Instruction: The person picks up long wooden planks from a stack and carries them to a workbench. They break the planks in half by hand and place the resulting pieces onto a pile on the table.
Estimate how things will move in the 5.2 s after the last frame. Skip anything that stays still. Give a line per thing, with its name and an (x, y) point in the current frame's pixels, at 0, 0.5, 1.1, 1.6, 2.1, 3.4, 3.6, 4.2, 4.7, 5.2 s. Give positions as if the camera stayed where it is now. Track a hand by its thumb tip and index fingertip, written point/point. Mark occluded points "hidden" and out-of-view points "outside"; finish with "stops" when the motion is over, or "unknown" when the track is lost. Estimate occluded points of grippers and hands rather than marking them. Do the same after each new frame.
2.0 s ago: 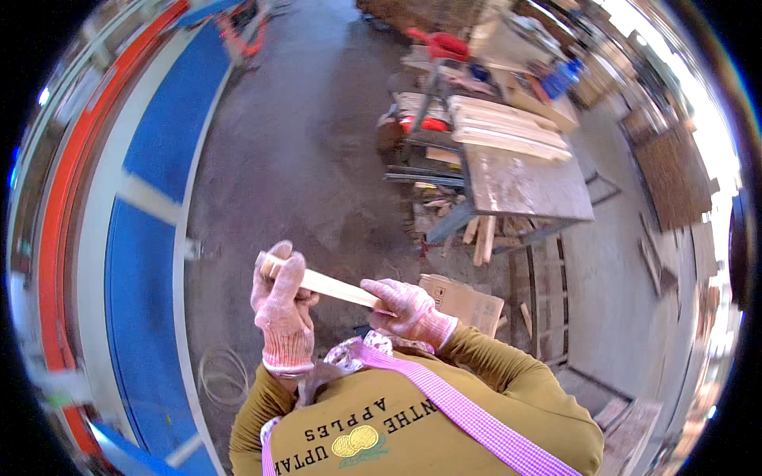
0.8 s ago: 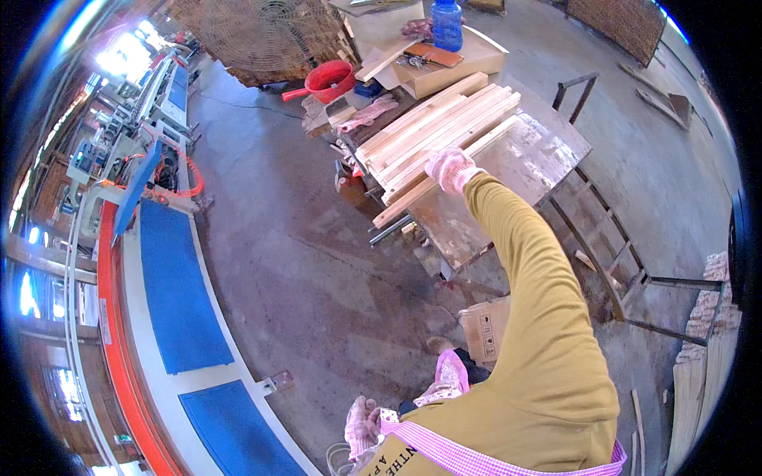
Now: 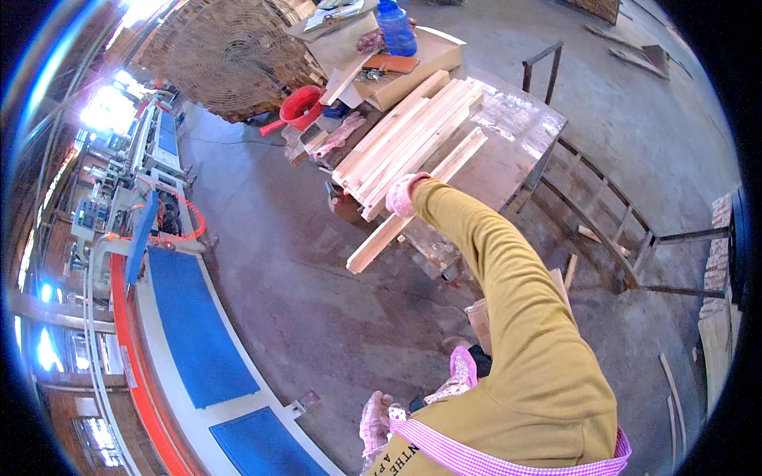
short pale wooden slat: (417, 200) (428, 163) (419, 165) hidden hidden hidden hidden hidden hidden hidden
short pale wooden slat: hidden hidden hidden hidden hidden hidden hidden (296, 436) (308, 391) (321, 389)
left hand: (375, 397)/(381, 399) (386, 401)/(389, 401) (385, 420)/(386, 416) outside/(368, 475) outside outside outside outside outside outside
right hand: (404, 209)/(402, 207) (424, 174)/(423, 173) (434, 174)/(433, 168) outside outside (314, 475)/(309, 475) outside/(366, 473) (245, 420)/(237, 421) (340, 372)/(316, 370) (391, 369)/(370, 362)

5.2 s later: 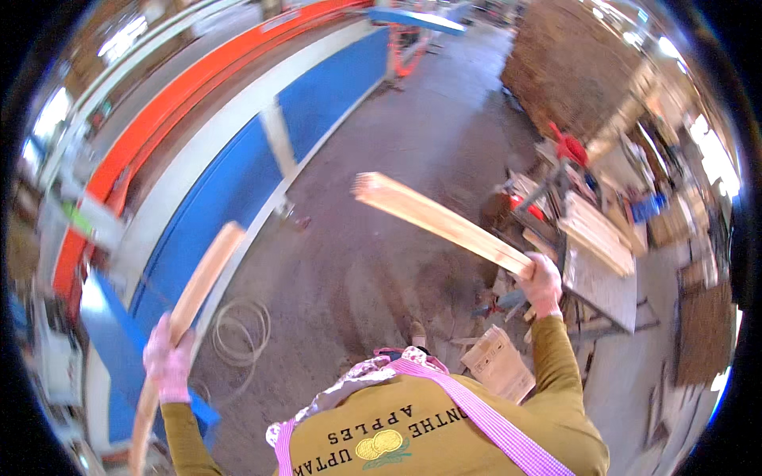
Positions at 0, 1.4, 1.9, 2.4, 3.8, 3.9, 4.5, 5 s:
long finger-jointed wooden plank: (175, 330) (352, 253) (360, 251) (358, 250) (357, 252) (353, 249) (355, 274) (329, 280)
short pale wooden slat: (446, 224) (582, 263) (579, 262) (576, 251) (595, 267) (597, 257) (609, 235) (609, 235)
left hand: (190, 336)/(168, 317) (340, 278)/(330, 282) (362, 278)/(353, 283) (366, 281)/(359, 284) (364, 281)/(358, 284) (362, 283)/(357, 286) (354, 296)/(351, 299) (354, 320)/(351, 317)
right hand: (521, 273)/(529, 255) (546, 268)/(538, 272) (542, 234)/(537, 235) (494, 268)/(496, 257) (553, 273)/(545, 258) (555, 262)/(548, 247) (522, 221)/(523, 219) (543, 211)/(554, 217)

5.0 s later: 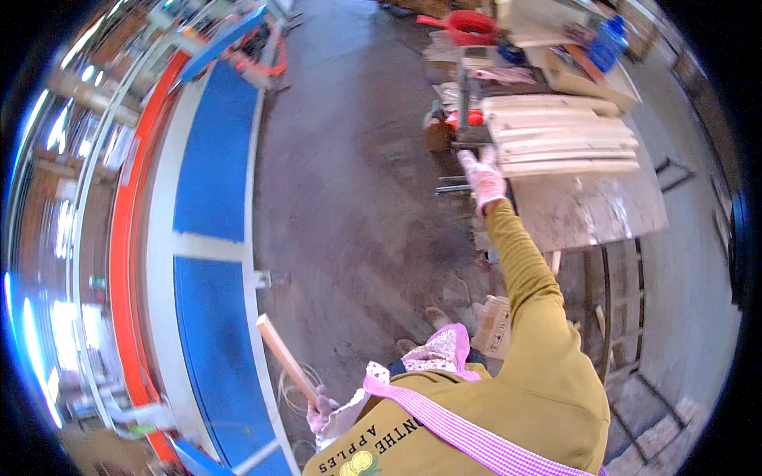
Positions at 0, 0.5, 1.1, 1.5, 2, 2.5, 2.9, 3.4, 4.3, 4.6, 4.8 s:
long finger-jointed wooden plank: (293, 368) (275, 439) outside outside outside outside outside outside (268, 366) (279, 358) (291, 346)
short pale wooden slat: hidden hidden hidden hidden hidden (261, 413) (203, 387) (263, 319) (511, 215) (543, 212) (562, 209)
left hand: (322, 397)/(322, 391) (281, 427)/(287, 430) (250, 454)/(229, 447) outside outside outside outside outside/(229, 475) (268, 342)/(266, 327) (272, 342)/(274, 328) (275, 345)/(273, 338)
right hand: (466, 155)/(490, 146) (333, 251)/(332, 223) (246, 403)/(228, 401) (241, 409)/(221, 404) (232, 396)/(224, 394) (249, 391)/(244, 388) (189, 365)/(180, 362) (312, 334)/(294, 307) (559, 234)/(576, 205) (589, 231)/(582, 205) (602, 227)/(593, 211)

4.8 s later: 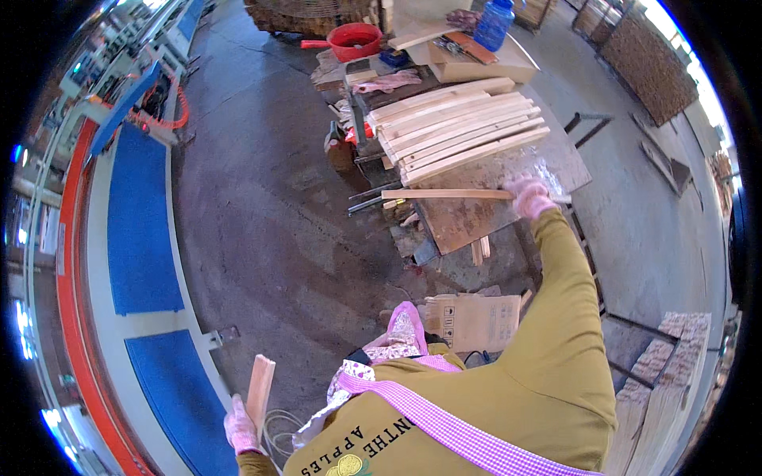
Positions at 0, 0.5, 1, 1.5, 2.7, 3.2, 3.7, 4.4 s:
long finger-jointed wooden plank: (256, 405) (254, 388) (266, 401) (272, 427) outside outside outside outside
short pale wooden slat: (470, 194) (473, 181) (481, 168) (462, 159) hidden hidden hidden hidden
left hand: (241, 408)/(237, 402) (239, 388)/(240, 392) (246, 394)/(256, 408) (262, 397)/(258, 383) outside outside outside outside
right hand: (516, 198)/(504, 185) (467, 188)/(453, 175) (478, 167)/(473, 164) (466, 152)/(477, 144) (271, 446)/(254, 447) (236, 460)/(223, 458) (220, 452)/(211, 453) (251, 456)/(229, 458)

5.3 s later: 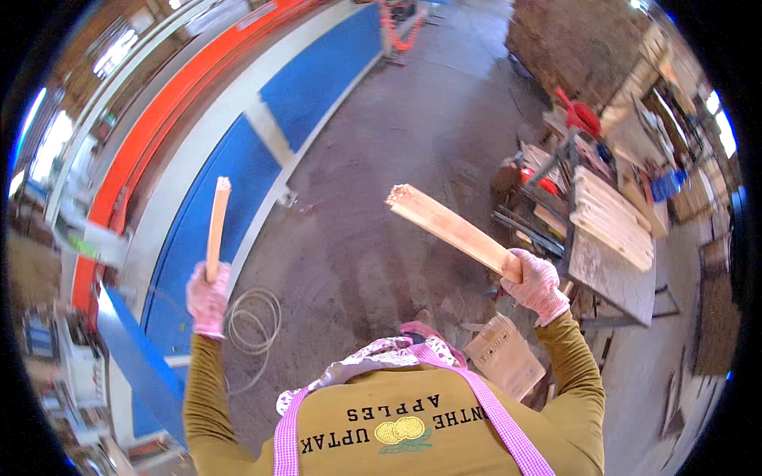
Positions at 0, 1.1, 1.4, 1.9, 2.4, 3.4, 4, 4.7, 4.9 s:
long finger-jointed wooden plank: (215, 238) (425, 125) (470, 107) (563, 114) (585, 109) (554, 108) (545, 120) (556, 125) (566, 127)
short pale wooden slat: (458, 234) (513, 219) (532, 191) (593, 210) (613, 201) (603, 177) (598, 214) (616, 215) (614, 212)
left hand: (225, 265)/(219, 270) (436, 134)/(457, 154) (490, 121)/(501, 139) (585, 134)/(587, 154) (607, 132)/(611, 145) (582, 166)/(581, 163) (563, 169)/(565, 168) (577, 182)/(577, 173) (585, 184)/(583, 174)
right hand: (507, 277)/(511, 252) (546, 237)/(552, 216) (562, 241)/(571, 217) (595, 248)/(606, 233) (596, 246)/(608, 234) (590, 252)/(610, 249) (606, 232)/(595, 219) (624, 239)/(621, 225) (622, 242)/(618, 225)

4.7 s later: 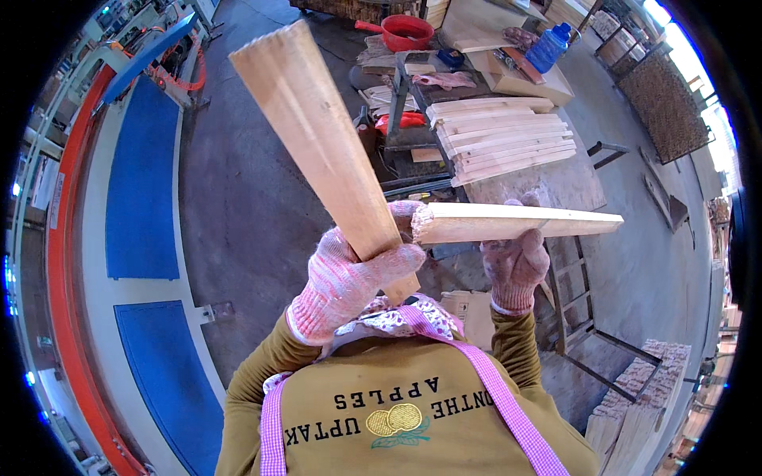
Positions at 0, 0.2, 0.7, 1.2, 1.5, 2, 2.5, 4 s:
long finger-jointed wooden plank: (333, 167) (353, 153) (404, 139) (408, 178) (409, 172) (349, 197) (338, 213) (379, 180)
short pale wooden slat: (512, 223) (506, 218) (514, 219) (515, 224) (519, 227) (511, 205) (494, 194) (514, 173)
left hand: (417, 255)/(415, 212) (433, 250)/(425, 210) (457, 249)/(453, 213) (453, 219)/(452, 211) (450, 224)/(447, 214) (362, 207)/(360, 216) (349, 224)/(349, 225) (403, 187)/(398, 189)
right hand: (538, 233)/(524, 197) (537, 231)/(521, 197) (536, 231)/(518, 203) (533, 231)/(512, 208) (534, 232)/(510, 210) (437, 214)/(437, 202) (404, 230)/(407, 214) (480, 175)/(499, 182)

